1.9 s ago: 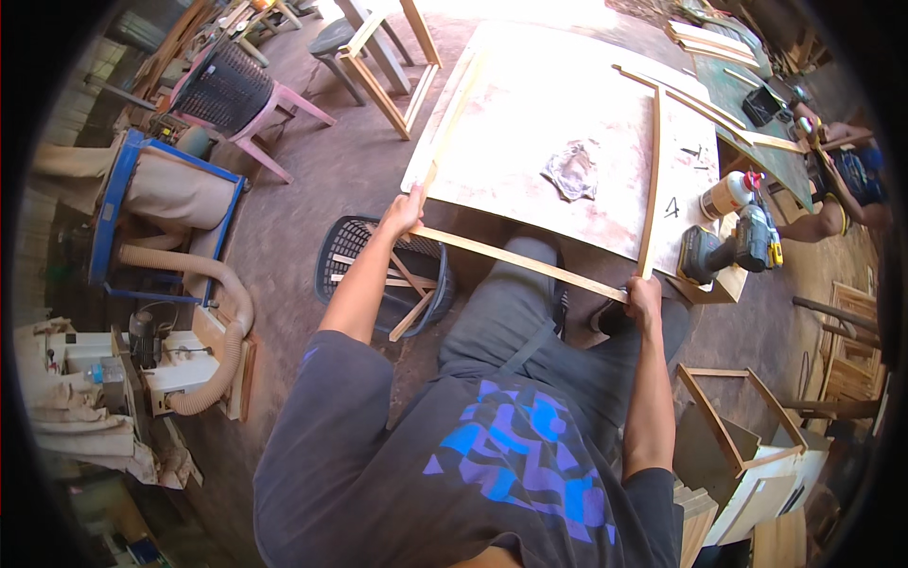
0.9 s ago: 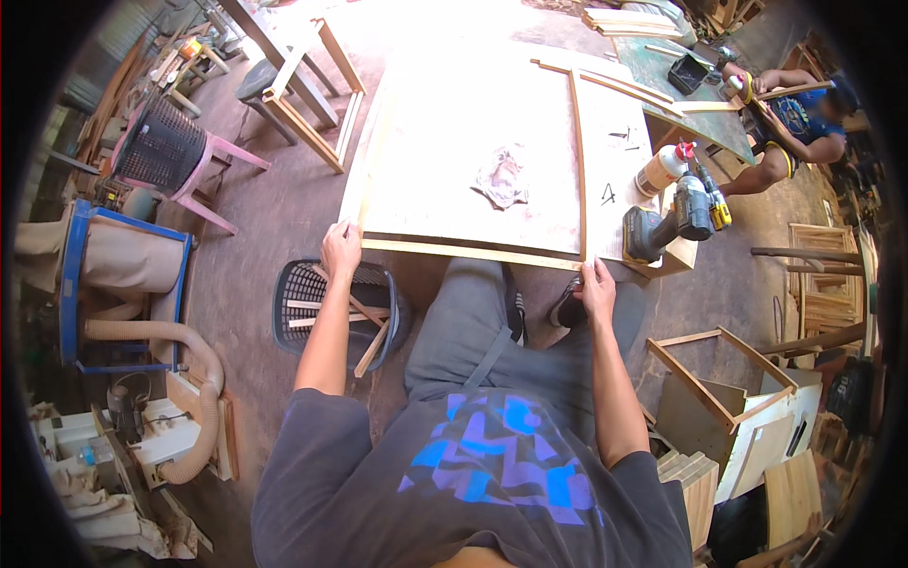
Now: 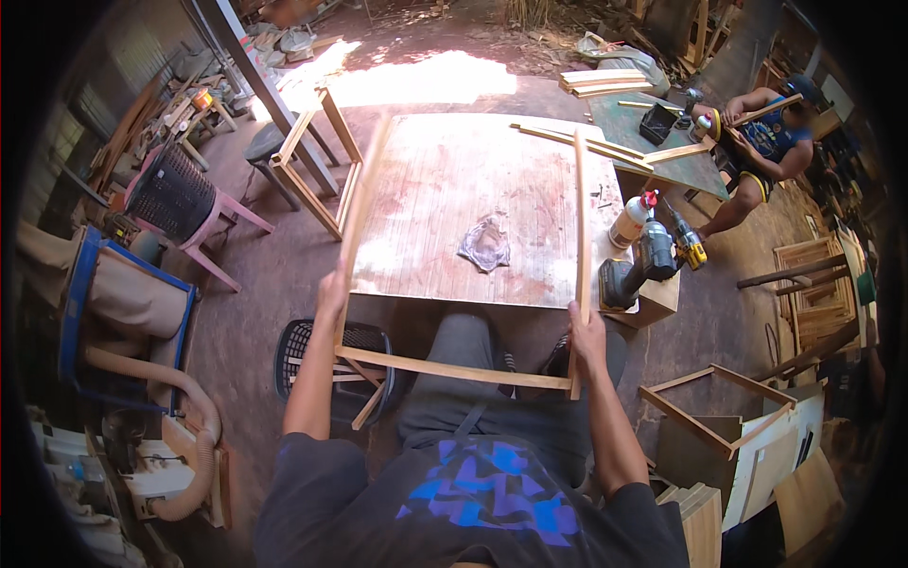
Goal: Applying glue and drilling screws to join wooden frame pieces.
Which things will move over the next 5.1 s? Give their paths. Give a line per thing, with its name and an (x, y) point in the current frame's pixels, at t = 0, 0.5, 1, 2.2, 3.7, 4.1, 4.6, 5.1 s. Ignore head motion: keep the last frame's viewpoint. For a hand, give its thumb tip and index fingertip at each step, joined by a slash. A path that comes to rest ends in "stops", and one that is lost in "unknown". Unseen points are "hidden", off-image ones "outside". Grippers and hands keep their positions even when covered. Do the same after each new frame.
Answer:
U-shaped wooden frame: (454, 371) (481, 170) (482, 150) (487, 141) (487, 141) (487, 141) (496, 145) (482, 146)
grey Lotus impact driver: (638, 267) (638, 267) (638, 267) (694, 364) (645, 393) (648, 383) (637, 377) (629, 367)
black screw: hidden hidden hidden (589, 291) (559, 354) (559, 340) (551, 338) (549, 344)
left hand: (341, 259)/(349, 276) (270, 214)/(280, 196) (324, 290)/(336, 286) (583, 293)/(586, 291) (561, 359)/(562, 348) (514, 343)/(505, 328) (529, 338)/(530, 342) (538, 344)/(540, 346)
right hand: (570, 305)/(572, 317) (634, 230)/(650, 200) (566, 294)/(579, 258) (644, 381)/(654, 365) (619, 398)/(610, 397) (619, 388)/(613, 388) (613, 381)/(599, 376) (624, 382)/(611, 379)

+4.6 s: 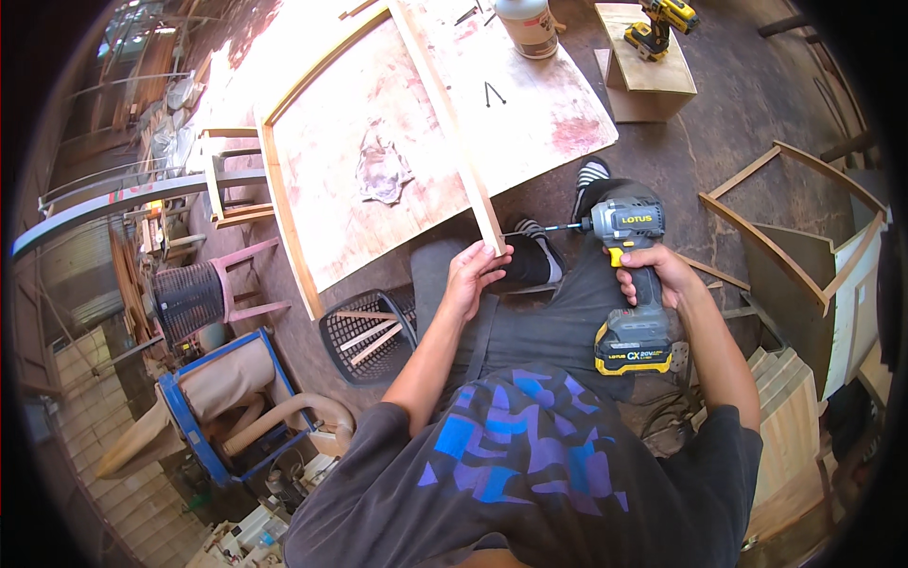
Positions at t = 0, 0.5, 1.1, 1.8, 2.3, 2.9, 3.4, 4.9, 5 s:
U-shaped wooden frame: (324, 61) (306, 81) (469, 128) (456, 113) (298, 86) (269, 84) (203, 119) (325, 59) (325, 59)
grey Lotus impact driver: (633, 277) (641, 264) (646, 258) (641, 259) (645, 260) (641, 257) (641, 255) (619, 314) (615, 317)
black screw: (512, 234) (524, 232) (539, 230) (535, 229) hidden hidden hidden hidden hidden
black screw: (487, 95) (487, 95) (487, 95) (487, 95) (487, 95) (487, 95) (487, 95) (464, 243) (459, 250)
left hand: (488, 245)/(501, 240) (502, 247)/(515, 240) (514, 249)/(525, 241) (515, 245)/(526, 238) (355, 282)/(378, 264) (210, 326)/(224, 318) (103, 320)/(90, 348) (459, 234)/(465, 226) (456, 242)/(462, 238)
right hand: (622, 259)/(605, 252) (642, 251)/(624, 249) (648, 245)/(630, 245) (639, 243)/(620, 244) (645, 241)/(626, 241) (640, 238)/(614, 235) (642, 236)/(613, 233) (613, 324)/(592, 280) (605, 330)/(587, 285)

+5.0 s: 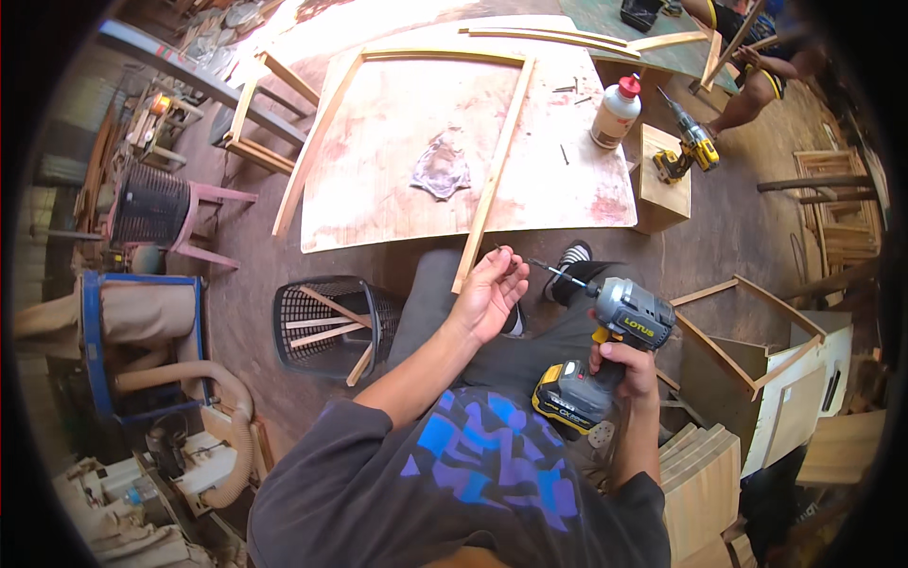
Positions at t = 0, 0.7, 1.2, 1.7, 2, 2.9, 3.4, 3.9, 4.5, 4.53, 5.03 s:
U-shaped wooden frame: (444, 55) (444, 55) (444, 55) (448, 55) (450, 54) (518, 164) (456, 54) (442, 50) stops
grey Lotus impact driver: (613, 345) (579, 374) (577, 357) (574, 352) (574, 352) (568, 343) (558, 338) (563, 349) (607, 166) stops
wooden slat: (360, 365) (360, 365) (360, 365) (360, 365) (360, 365) (360, 365) (360, 365) (360, 365) (360, 365) (360, 365) (373, 351)
black screw: (511, 254) (493, 288) (491, 284) (495, 279) (496, 277) (504, 282) (508, 281) hidden hidden hidden hidden
left hand: (500, 251)/(505, 250) (496, 281)/(496, 283) (448, 288)/(443, 282) (471, 279)/(480, 279) (471, 280)/(480, 279) (488, 286)/(494, 281) (495, 287)/(495, 275) (495, 284)/(490, 268) (467, 275)/(457, 254) (448, 277)/(440, 260) (368, 367)/(362, 369)
right hand: (607, 351)/(595, 317) (578, 374)/(574, 342) (579, 344)/(558, 331) (575, 336)/(556, 326) (575, 334)/(556, 325) (589, 331)/(574, 329) (589, 326)/(569, 323) (590, 321)/(568, 323) (624, 147)/(634, 141) (621, 143)/(632, 134) (667, 182)/(670, 177)

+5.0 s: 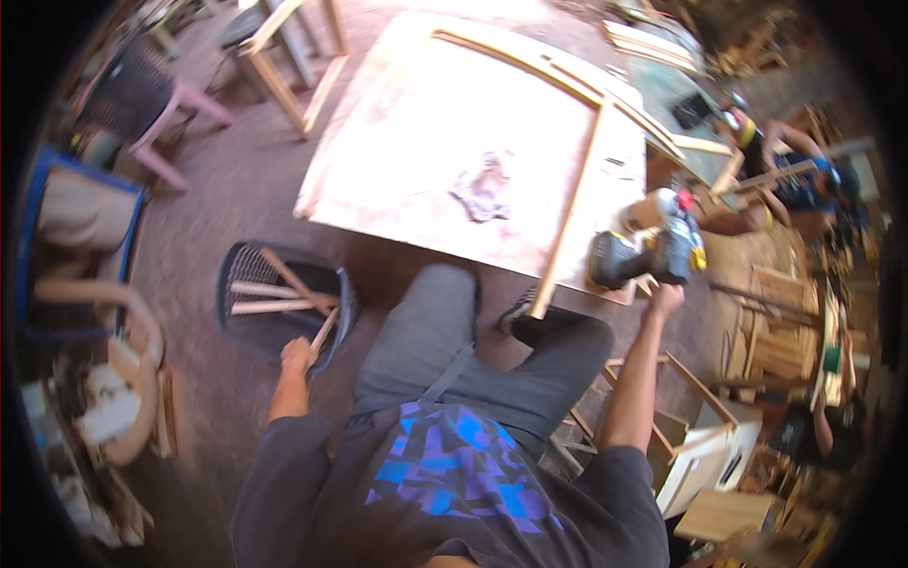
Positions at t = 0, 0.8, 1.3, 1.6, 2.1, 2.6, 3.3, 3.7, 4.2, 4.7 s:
wood glue bottle with red cap: (654, 209) (767, 243) (759, 420) (792, 515) (644, 357) (685, 396) (633, 384) (647, 412) (645, 449) (635, 460)
wooden slat: (322, 335) (257, 342) (402, 328) (453, 348) (435, 362) (455, 367) (462, 387) (475, 384) (474, 382) (479, 388)
left hand: (312, 351)/(304, 350) (264, 352)/(259, 330) (411, 292)/(420, 294) (470, 343)/(462, 349) (482, 347)/(466, 349) (494, 362)/(468, 359) (505, 374)/(480, 381) (506, 368)/(479, 390) (503, 359)/(480, 390) (507, 358)/(484, 395)
right hand: (660, 273)/(663, 269) (748, 244)/(756, 237) (795, 414)/(784, 355) unknown

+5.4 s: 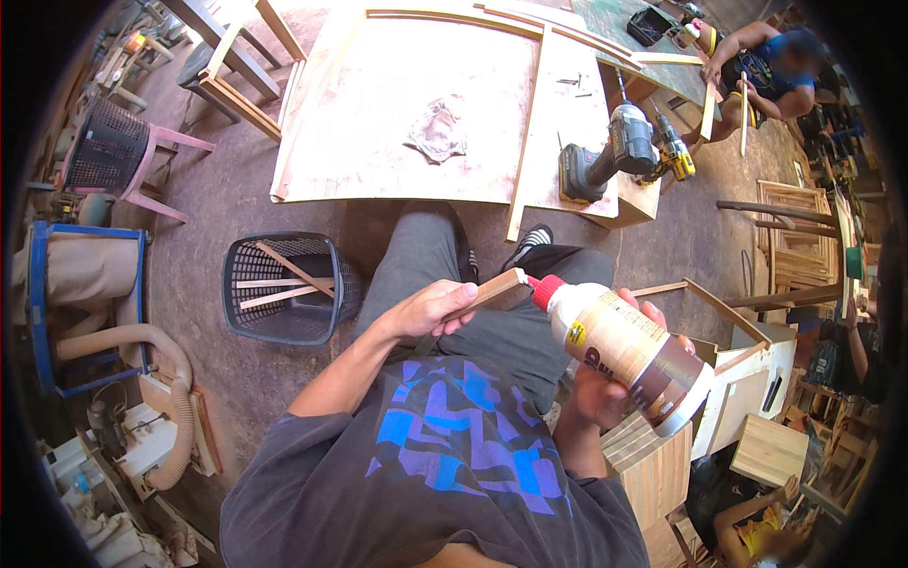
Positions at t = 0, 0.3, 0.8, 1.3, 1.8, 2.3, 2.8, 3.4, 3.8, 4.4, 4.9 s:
wood glue bottle with red cap: (626, 349) (623, 349) (628, 344) (648, 251) (571, 82) (591, 101) stops
wooden slat: (448, 307) (451, 307) (447, 307) (408, 295) (338, 303) (341, 276) (375, 234) (392, 220) (403, 224) stops
left hand: (474, 285)/(462, 322) (474, 286)/(462, 324) (471, 284)/(459, 322) (441, 271)/(432, 302) (367, 273)/(366, 295) (376, 245)/(373, 263) (443, 233)/(417, 236) (456, 237)/(436, 229) (459, 237)/(448, 222) (455, 236)/(453, 219) (458, 236)/(458, 219)
right hand: (617, 396)/(689, 329) (616, 396)/(685, 332) (626, 391)/(690, 324) (673, 256)/(646, 227) (590, 97)/(570, 78) (578, 123)/(557, 108) (514, 231)/(520, 215) (511, 232)/(504, 223) stops

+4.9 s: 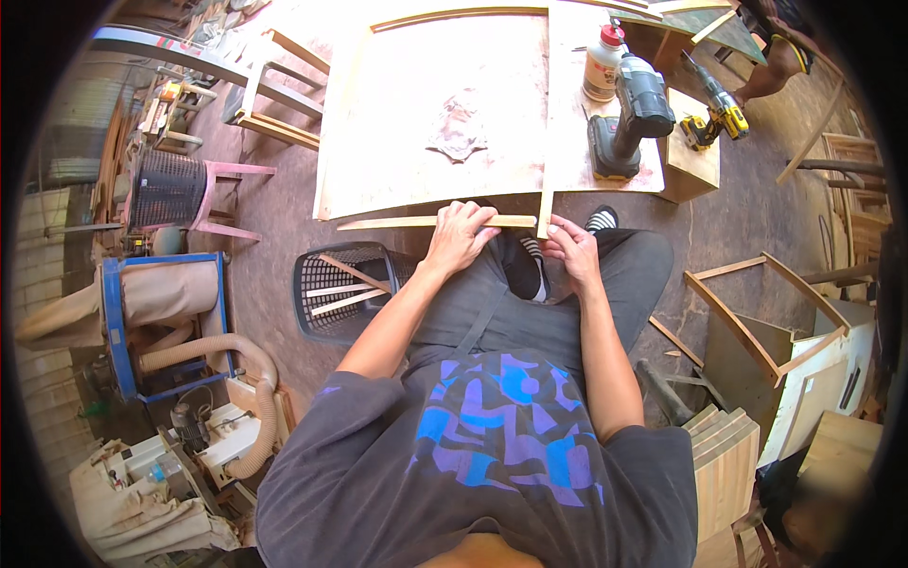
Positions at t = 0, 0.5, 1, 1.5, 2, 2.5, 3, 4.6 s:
U-shaped wooden frame: (460, 13) (457, 13) (452, 17) (451, 18) (407, 26) (415, 23) (434, 17) (468, 14)
grey Lotus impact driver: (633, 118) (633, 118) (633, 118) (633, 118) (633, 118) (633, 118) (633, 118) (677, 308)
wooden slat: (437, 222) (435, 223) (437, 233) (439, 232) (440, 228) (444, 227) (445, 221) (454, 228)
left hand: (495, 232)/(493, 214) (499, 231)/(499, 215) (521, 243)/(516, 231) (528, 241)/(521, 231) (535, 236)/(530, 226) (537, 243)/(531, 232) (538, 241)/(531, 230) (544, 244)/(520, 234)
right hand: (550, 227)/(544, 217) (551, 228)/(546, 218) (576, 240)/(569, 229) (583, 236)/(576, 227) (396, 202)/(389, 196) (357, 217)/(353, 216) (362, 221)/(357, 218) (675, 299)/(660, 282)

